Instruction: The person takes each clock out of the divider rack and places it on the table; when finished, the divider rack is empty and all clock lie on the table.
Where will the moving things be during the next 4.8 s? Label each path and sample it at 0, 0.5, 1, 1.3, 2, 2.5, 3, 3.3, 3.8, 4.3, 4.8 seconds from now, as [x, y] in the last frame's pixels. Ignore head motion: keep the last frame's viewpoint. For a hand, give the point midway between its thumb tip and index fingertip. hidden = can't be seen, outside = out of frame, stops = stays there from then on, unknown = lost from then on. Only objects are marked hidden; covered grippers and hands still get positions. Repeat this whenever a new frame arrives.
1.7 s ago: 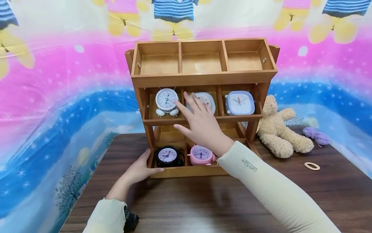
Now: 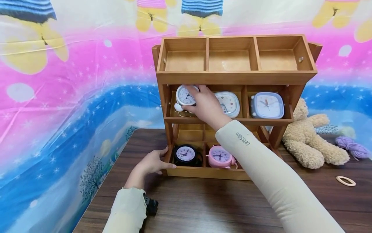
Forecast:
white twin-bell alarm clock: [187, 97] [184, 108] [186, 153] [188, 176] [185, 186] stops
right hand: [179, 96] [177, 106] [180, 149] [182, 171] [181, 180] [179, 180] [179, 178] [181, 169] [198, 117] [215, 101] [215, 101]

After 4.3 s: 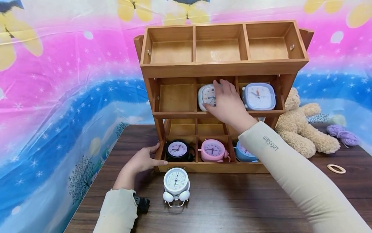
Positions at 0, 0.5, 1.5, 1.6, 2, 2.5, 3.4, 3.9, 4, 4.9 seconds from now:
pale blue rounded clock: [212, 97] [211, 97] [212, 92] [212, 91] [209, 92] [209, 124] [214, 180] [217, 183] stops
right hand: [205, 94] [205, 94] [208, 92] [208, 92] [205, 92] [203, 120] [206, 177] [208, 179] stops

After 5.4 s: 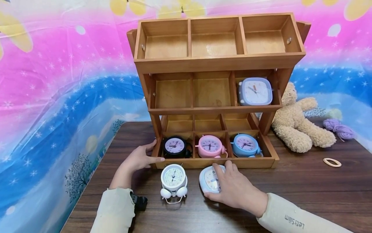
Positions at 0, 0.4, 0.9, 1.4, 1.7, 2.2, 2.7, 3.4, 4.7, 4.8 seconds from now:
lavender square clock: [256, 91] [256, 91] [256, 91] [256, 91] [253, 91] [254, 90] [254, 90] [254, 85] [258, 133] [258, 143]
right hand: [205, 176] [203, 174] [214, 126] [238, 87] [243, 86] [242, 90] [239, 89] [240, 82] [244, 132] [243, 140]

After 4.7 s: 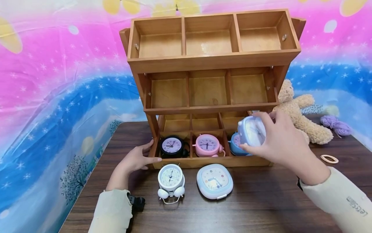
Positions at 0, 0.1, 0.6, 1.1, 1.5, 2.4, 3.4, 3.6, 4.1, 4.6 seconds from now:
lavender square clock: [253, 132] [253, 142] [253, 166] [259, 171] [259, 172] [261, 175] [264, 177] stops
right hand: [240, 131] [239, 139] [240, 161] [244, 168] [244, 168] [246, 169] [215, 148] [198, 145] [175, 144] [169, 142]

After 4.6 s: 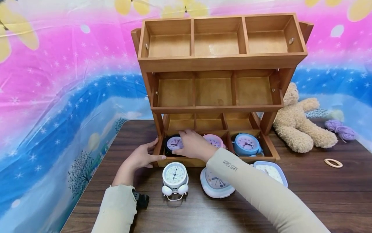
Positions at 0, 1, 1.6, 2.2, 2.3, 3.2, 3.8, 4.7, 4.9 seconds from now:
black twin-bell alarm clock: [176, 145] [174, 145] [174, 142] [173, 138] [174, 137] [176, 170] [173, 212] [171, 221] [171, 219]
right hand: [173, 141] [168, 143] [167, 140] [168, 134] [169, 134] [172, 167] [168, 206] [168, 214] [166, 214]

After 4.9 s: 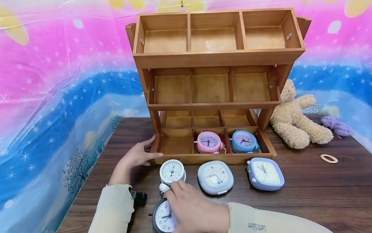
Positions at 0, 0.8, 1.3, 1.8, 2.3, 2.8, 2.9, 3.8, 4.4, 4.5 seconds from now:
right hand: [164, 212] [159, 202] [177, 154] [194, 140] [202, 138] [202, 139] [202, 139] [200, 134] [199, 139] [200, 145]

